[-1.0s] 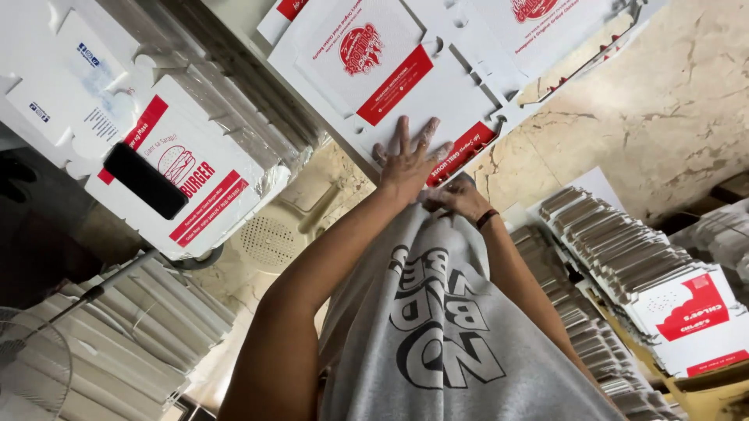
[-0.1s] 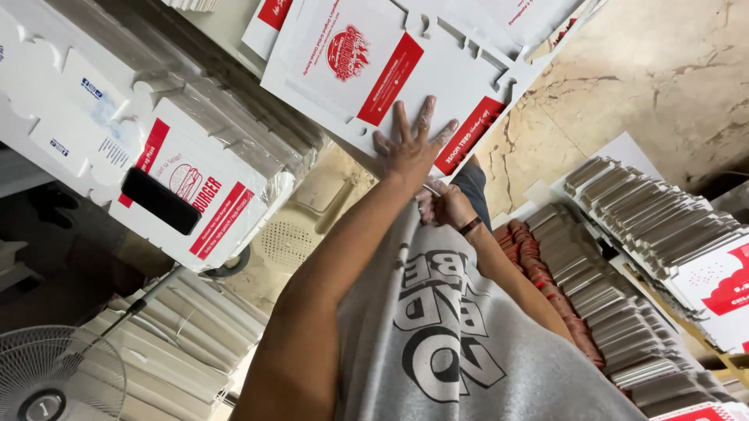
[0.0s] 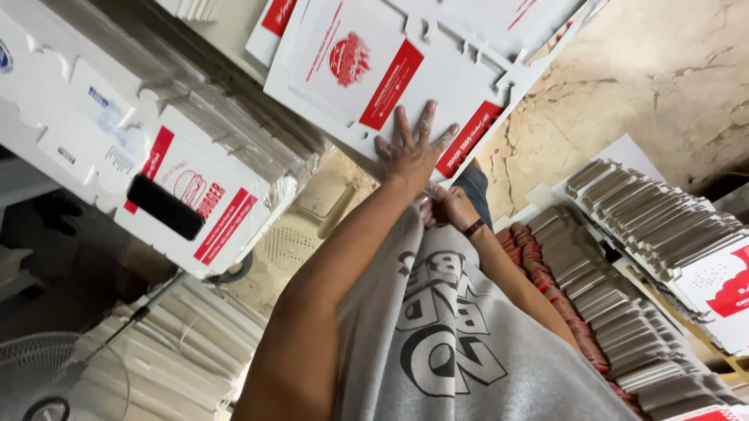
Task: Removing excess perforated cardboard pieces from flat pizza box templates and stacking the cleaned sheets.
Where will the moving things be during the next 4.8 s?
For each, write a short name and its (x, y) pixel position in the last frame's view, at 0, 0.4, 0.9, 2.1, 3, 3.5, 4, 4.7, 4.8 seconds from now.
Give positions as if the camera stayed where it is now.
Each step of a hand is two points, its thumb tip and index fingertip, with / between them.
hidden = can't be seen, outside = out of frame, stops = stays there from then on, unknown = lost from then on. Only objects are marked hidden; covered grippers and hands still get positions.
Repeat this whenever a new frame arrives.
white cardboard offcut frame: (451, 28) (437, 22) (421, 22) outside outside (439, 4) (435, 14) outside outside
left hand: (422, 162)/(452, 125) (420, 160)/(452, 126) (408, 150)/(393, 106) outside outside (409, 114)/(359, 112) (374, 154)/(358, 125) (323, 161)/(318, 135) (315, 170)/(305, 137)
right hand: (431, 182)/(423, 203) (433, 188)/(432, 213) (470, 171)/(479, 172) outside outside outside outside outside outside

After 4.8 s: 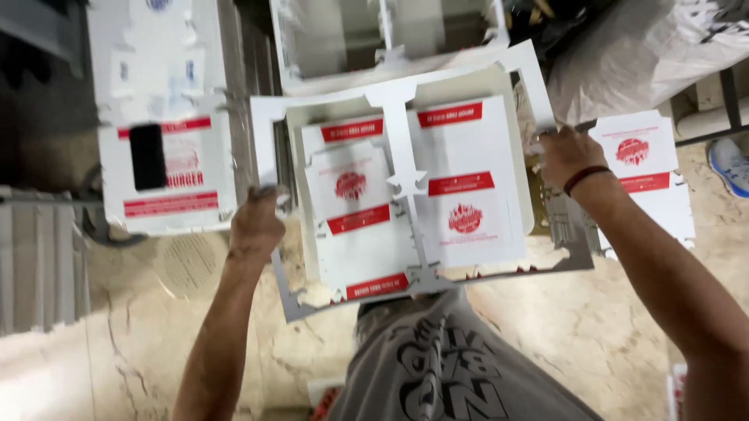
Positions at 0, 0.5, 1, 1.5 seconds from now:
white cardboard offcut frame: (406, 182) (410, 186) outside outside
left hand: (275, 221)/(287, 200) (294, 207)/(314, 184) outside (280, 26)/(289, 5)
right hand: (545, 168)/(536, 149) (539, 174)/(527, 167) outside outside

